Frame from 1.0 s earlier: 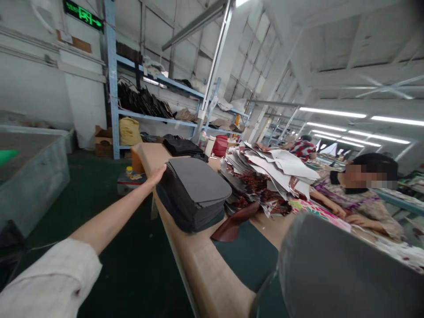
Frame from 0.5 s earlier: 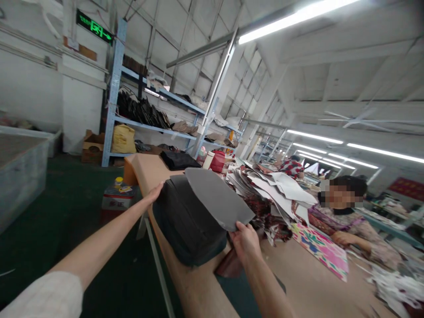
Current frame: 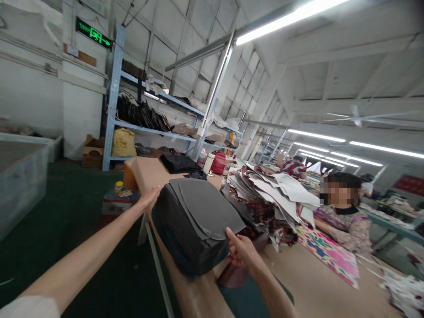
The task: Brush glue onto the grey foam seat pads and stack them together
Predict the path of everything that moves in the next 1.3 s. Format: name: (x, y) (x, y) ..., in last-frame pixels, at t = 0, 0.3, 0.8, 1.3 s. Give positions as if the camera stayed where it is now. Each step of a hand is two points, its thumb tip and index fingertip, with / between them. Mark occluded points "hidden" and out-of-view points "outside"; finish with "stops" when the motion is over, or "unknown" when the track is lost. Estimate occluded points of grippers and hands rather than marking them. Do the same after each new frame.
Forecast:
left hand: (160, 185)/(160, 185) (165, 230)/(170, 225) (179, 234)/(181, 235) (186, 227)/(180, 225)
right hand: (227, 229)/(229, 245) (238, 216)/(240, 221) (224, 211)/(232, 207) (224, 212)/(233, 206)

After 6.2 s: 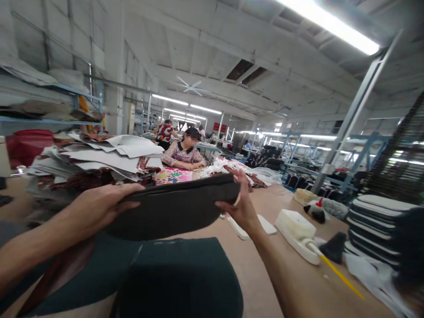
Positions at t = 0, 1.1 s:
small bunch of grey foam pads: (174, 208) (197, 209)
left hand: (147, 202)/(147, 190) (175, 200)/(171, 191)
right hand: (217, 200)/(237, 171) (220, 214)/(221, 209)

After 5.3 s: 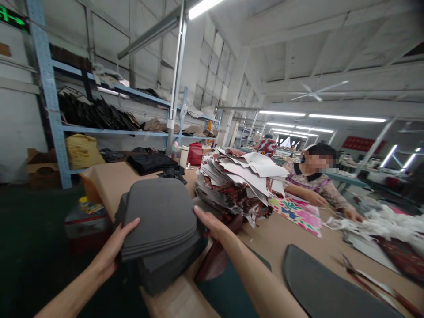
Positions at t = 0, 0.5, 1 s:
small bunch of grey foam pads: (160, 215) (162, 217) (178, 219)
tall stack of grey foam pads: (164, 261) (164, 266) (174, 263)
left hand: (138, 219)/(140, 219) (144, 221)/(143, 219) (122, 218)/(139, 219)

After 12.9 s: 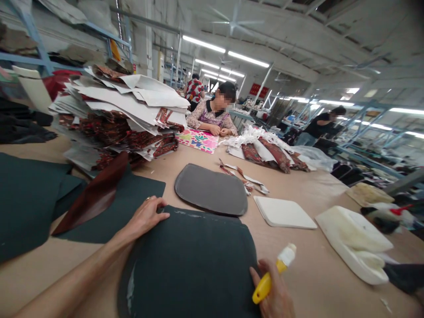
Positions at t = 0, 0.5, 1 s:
yellow-handled glue brush: (274, 274) (276, 277) (283, 284)
left hand: (169, 212)/(167, 207) (170, 205)/(168, 206) (155, 237)/(166, 223)
right hand: (250, 268)/(256, 261) (253, 273)/(259, 264) (259, 274)/(267, 264)

